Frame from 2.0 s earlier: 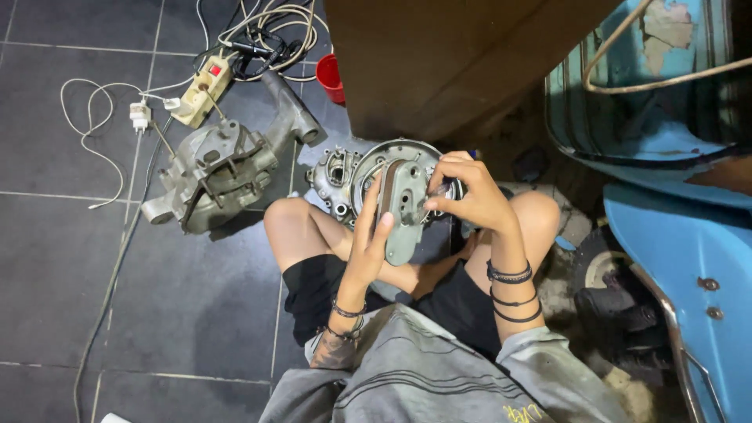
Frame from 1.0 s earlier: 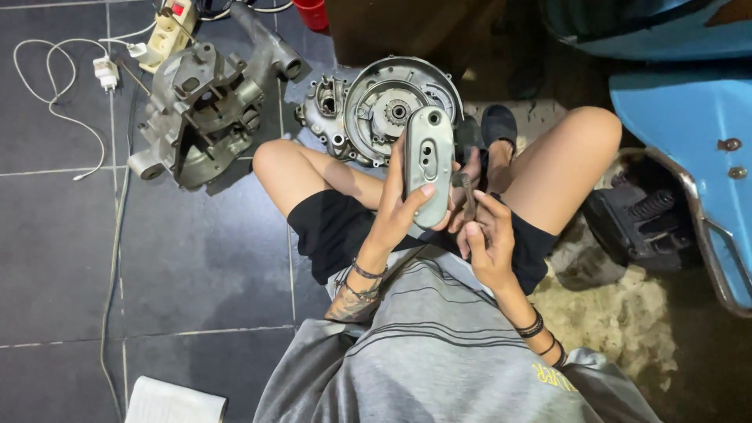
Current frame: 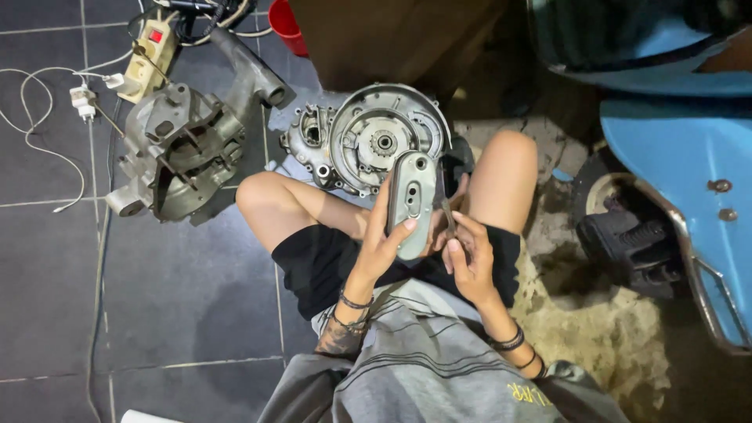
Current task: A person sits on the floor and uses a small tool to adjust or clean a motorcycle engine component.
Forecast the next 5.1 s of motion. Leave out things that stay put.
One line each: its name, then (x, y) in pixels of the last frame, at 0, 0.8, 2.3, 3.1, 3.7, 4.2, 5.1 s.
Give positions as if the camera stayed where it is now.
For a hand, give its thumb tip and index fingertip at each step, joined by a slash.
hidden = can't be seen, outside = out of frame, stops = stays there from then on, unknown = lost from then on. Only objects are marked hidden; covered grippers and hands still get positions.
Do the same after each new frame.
oval gray metal air filter: (411, 203) (408, 194) (404, 188) (412, 197) (418, 190) (405, 186) (410, 176)
small blue-handled brush: (451, 224) (438, 213) (455, 210) (450, 207) (452, 202) (436, 202) (436, 216)
left hand: (417, 219)/(392, 171) (395, 207)/(388, 162) (387, 193)/(384, 157) (400, 201)/(399, 161) (406, 195)/(405, 155) (388, 190)/(385, 151) (402, 189)/(389, 139)
right hand: (455, 240)/(455, 211) (439, 223)/(429, 199) (454, 219)/(443, 203) (447, 215)/(444, 204) (442, 207)/(444, 211) (440, 212)/(431, 223) (437, 220)/(428, 248)

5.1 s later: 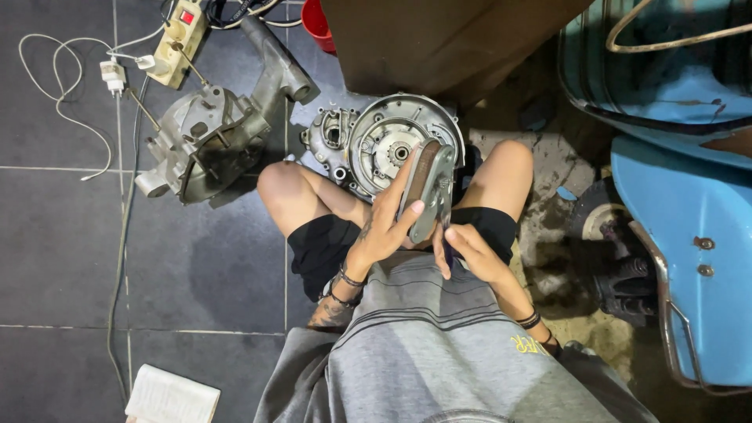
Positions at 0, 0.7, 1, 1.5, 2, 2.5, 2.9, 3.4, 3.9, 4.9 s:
oval gray metal air filter: (428, 189) (427, 196) (426, 193) (416, 205) (410, 180) (401, 172) (406, 168) (410, 175) (441, 215) (416, 189)
small blue-handled brush: (447, 228) (450, 221) (446, 218) (447, 223) (433, 196) (448, 204) (450, 193) (451, 194) (485, 195) (466, 204)
left hand: (419, 201)/(411, 151) (420, 204)/(416, 156) (417, 204)/(414, 148) (403, 213)/(401, 165) (391, 193)/(384, 148) (414, 215)/(382, 149) (421, 212)/(387, 145) (418, 218)/(398, 152) (420, 245)/(442, 199) (417, 200)/(395, 156)
right hand: (447, 232)/(435, 257) (458, 225)/(449, 252) (452, 226)/(445, 255) (453, 229)/(447, 248) (440, 208)/(428, 209) (456, 212)/(449, 196) (462, 204)/(456, 188) (467, 208)/(458, 195) (477, 200)/(468, 183) (468, 220)/(462, 188)

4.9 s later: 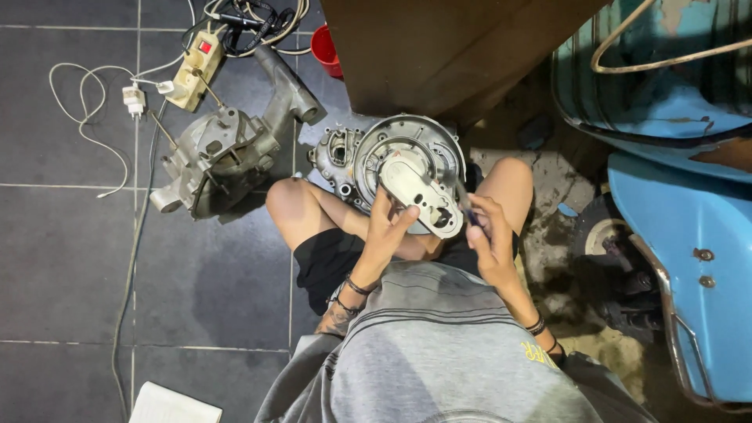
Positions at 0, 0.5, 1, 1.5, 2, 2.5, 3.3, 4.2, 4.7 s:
oval gray metal air filter: (421, 199) (415, 204) (408, 219) (409, 218) (409, 221) (408, 220) (388, 190) (396, 188) (396, 188)
small blue-handled brush: (470, 211) (453, 228) (453, 228) (452, 216) (456, 217) (445, 225) (446, 228) (443, 231) (440, 225)
left hand: (422, 209)/(401, 168) (418, 212)/(402, 174) (391, 210)/(408, 187) (407, 210)/(407, 177) (409, 210)/(405, 174) (409, 211)/(402, 176) (394, 200)/(369, 152) (399, 206)/(370, 151) (411, 211)/(385, 156)
right hand: (472, 226)/(465, 196) (451, 232)/(446, 211) (450, 233)/(442, 216) (457, 229)/(449, 212) (461, 230)/(454, 212) (458, 234)/(450, 219) (466, 236)/(447, 221) (457, 234)/(444, 226) (458, 231)/(445, 223)

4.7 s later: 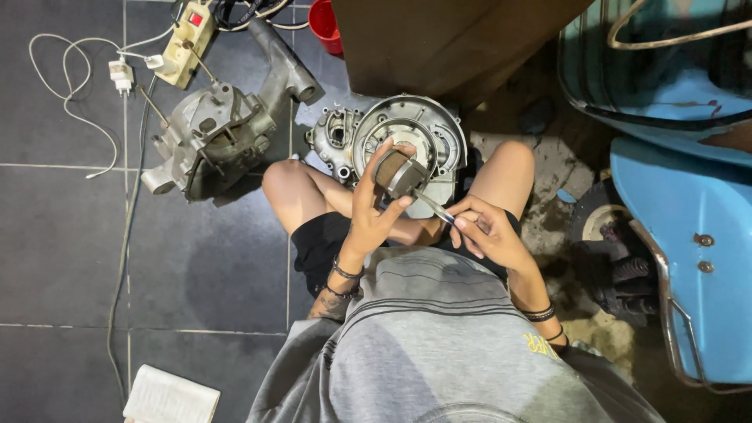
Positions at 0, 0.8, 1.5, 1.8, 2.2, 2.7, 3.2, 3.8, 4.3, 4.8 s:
oval gray metal air filter: (401, 174) (406, 178) (417, 177) (420, 176) (428, 181) (423, 180) (390, 164) (413, 186) (403, 188) (410, 206)
small blue-handled brush: (443, 213) (446, 210) (454, 209) (458, 209) (461, 212) (462, 221) (450, 208) (455, 209) (441, 209) (439, 208)
left hand: (416, 198)/(390, 139) (418, 207)/(399, 144) (428, 207)/(412, 143) (432, 208)/(416, 143) (439, 213)/(427, 151) (434, 210)/(412, 142) (411, 188)/(374, 127) (418, 194)/(397, 137) (408, 189)/(397, 140) (386, 174)/(419, 148)
right hand: (461, 219)/(448, 210) (466, 214)/(451, 207) (474, 214)/(459, 205) (480, 215)/(464, 208) (478, 216)/(462, 208) (475, 219)/(459, 213) (459, 225)/(458, 202) (451, 209)/(444, 196) (447, 216)/(440, 208) (449, 212)/(443, 200)

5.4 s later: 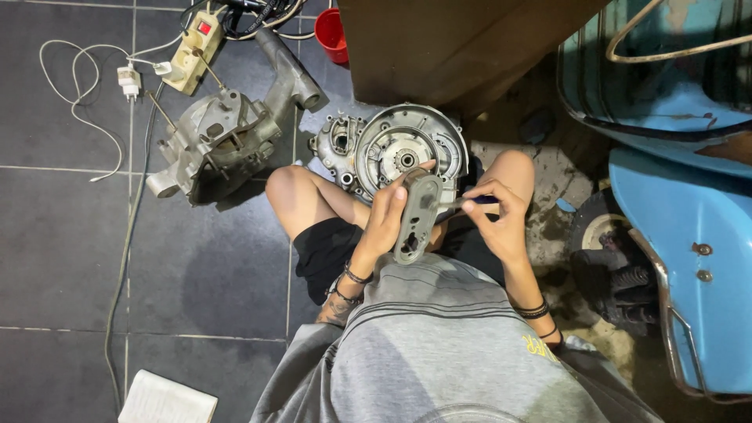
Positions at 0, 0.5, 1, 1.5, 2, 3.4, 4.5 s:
left hand: (400, 187)/(432, 166) (412, 191)/(441, 174) (413, 192)/(442, 178) (416, 195)/(443, 182) stops

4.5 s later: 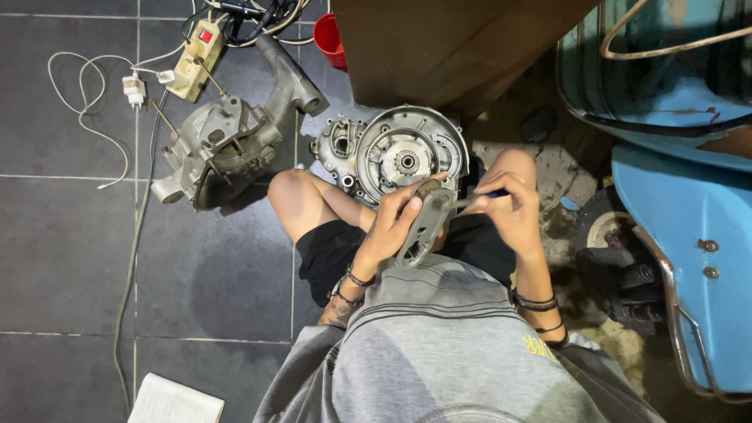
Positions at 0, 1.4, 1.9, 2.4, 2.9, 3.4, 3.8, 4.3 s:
small blue-handled brush: (472, 199) (472, 198) (462, 211) (474, 196) (473, 200) (449, 210) (461, 199) (459, 207)
left hand: (419, 198)/(441, 184) (419, 198)/(441, 184) (420, 201)/(441, 187) (417, 200)/(440, 186) (414, 200)/(441, 187) (411, 194)/(429, 164) (406, 194)/(427, 162) (414, 195)/(433, 166)
right hand: (469, 199)/(474, 191) (471, 198)/(475, 191) (459, 211)/(466, 200) (472, 197)/(476, 189) (469, 198)/(471, 191) (451, 216)/(440, 199) (460, 209)/(454, 188) (459, 206)/(452, 195)

